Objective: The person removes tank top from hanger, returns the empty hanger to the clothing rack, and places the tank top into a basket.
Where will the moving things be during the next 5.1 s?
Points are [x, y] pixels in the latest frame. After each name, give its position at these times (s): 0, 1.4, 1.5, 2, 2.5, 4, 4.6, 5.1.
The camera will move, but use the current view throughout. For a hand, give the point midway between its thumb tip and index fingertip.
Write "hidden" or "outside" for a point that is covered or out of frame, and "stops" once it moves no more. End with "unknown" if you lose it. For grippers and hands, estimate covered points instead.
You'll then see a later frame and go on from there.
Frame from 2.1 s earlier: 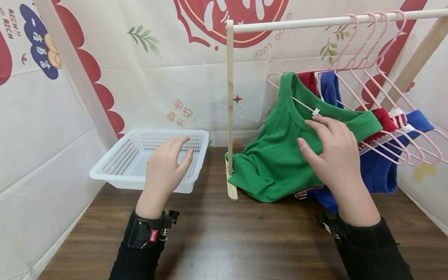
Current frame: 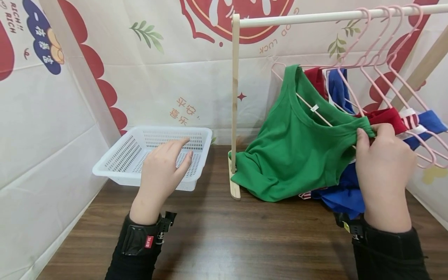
green tank top: [298, 142] [300, 138] [301, 139] [307, 142] [308, 146] [289, 173] [282, 181] [275, 184]
pink clothes hanger: [336, 97] [341, 92] [343, 92] [350, 97] [353, 99] [286, 131] [268, 141] [258, 145]
left hand: [197, 146] [196, 146] [195, 146] [192, 145] [189, 144] [195, 138] [210, 152] [209, 162]
right hand: [378, 130] [385, 123] [389, 123] [403, 127] [406, 132] [356, 143] [342, 147] [333, 148]

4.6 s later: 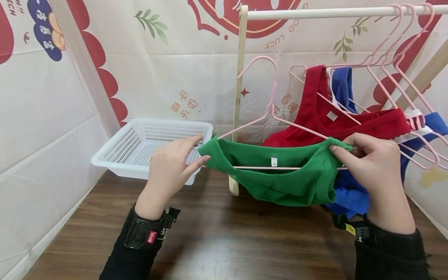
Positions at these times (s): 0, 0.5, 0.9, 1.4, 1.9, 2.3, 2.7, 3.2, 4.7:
green tank top: [283, 179] [276, 182] [275, 180] [274, 177] [276, 177] [276, 178] [276, 175] [276, 173] [273, 176]
pink clothes hanger: [272, 138] [261, 142] [258, 141] [269, 141] [282, 144] [290, 144] [302, 142] [304, 140] [294, 143]
left hand: [213, 147] [211, 157] [202, 164] [212, 154] [225, 151] [232, 156] [224, 153] [216, 149] [214, 152]
right hand: [346, 146] [336, 148] [330, 146] [324, 139] [315, 140] [312, 138] [322, 134] [327, 132] [317, 135]

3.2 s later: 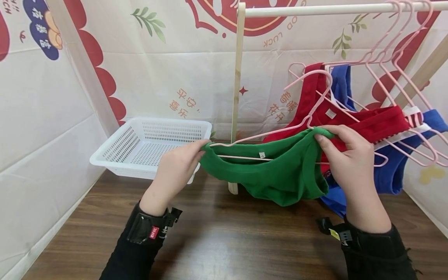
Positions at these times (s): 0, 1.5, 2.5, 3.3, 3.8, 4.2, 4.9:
green tank top: [274, 171] [271, 174] [275, 177] [275, 178] [275, 178] [276, 177] [267, 189]
pink clothes hanger: [302, 138] [292, 142] [268, 148] [241, 128] [226, 122] [219, 114] [234, 124]
left hand: [214, 147] [212, 151] [194, 143] [158, 132] [141, 129] [134, 127] [150, 132]
right hand: [326, 130] [315, 133] [301, 142] [309, 143] [315, 140] [320, 140] [317, 134]

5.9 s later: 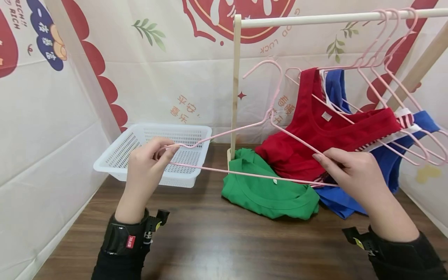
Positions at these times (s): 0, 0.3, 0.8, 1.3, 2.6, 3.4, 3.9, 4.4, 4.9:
pink clothes hanger: [262, 143] [278, 147] [306, 140] [328, 136] [284, 88] [256, 95] [250, 94] [250, 103] [250, 103]
left hand: [183, 148] [178, 148] [182, 151] [201, 158] [216, 160] [220, 161] [222, 161] [223, 162] [232, 171]
right hand: [326, 161] [339, 160] [376, 151] [401, 146] [334, 106] [305, 108] [299, 106] [303, 108] [286, 143]

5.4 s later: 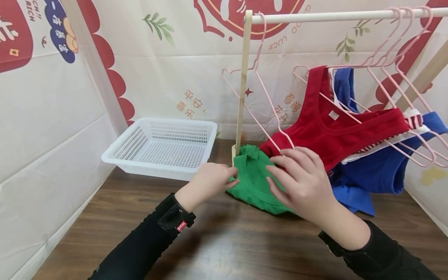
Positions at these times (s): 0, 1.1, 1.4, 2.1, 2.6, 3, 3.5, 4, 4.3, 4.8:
green tank top: [259, 180] [263, 179] [263, 179] [272, 183] [255, 179] [239, 156] [235, 177] [240, 175] [241, 175] [238, 181]
left hand: [244, 179] [246, 189] [243, 184] [253, 167] [240, 141] [221, 122] [236, 146] [252, 175] [249, 177] [240, 169]
right hand: [275, 170] [278, 210] [279, 206] [294, 176] [300, 173] [298, 173] [290, 179] [277, 181] [274, 181] [278, 180]

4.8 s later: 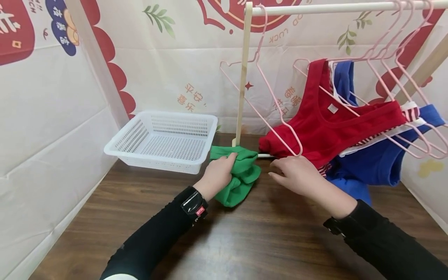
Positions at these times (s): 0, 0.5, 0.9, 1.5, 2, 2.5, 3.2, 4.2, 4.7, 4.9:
green tank top: [238, 173] [236, 172] [225, 153] [199, 105] [181, 111] [184, 135] [190, 145] [185, 142] [180, 143] [180, 143]
left hand: [240, 162] [232, 152] [218, 129] [187, 81] [165, 83] [180, 114] [207, 135] [209, 139] [211, 129] [215, 125]
right hand: [278, 173] [283, 168] [284, 166] [280, 165] [277, 168] [276, 169] [276, 171] [274, 173] [273, 168] [276, 167]

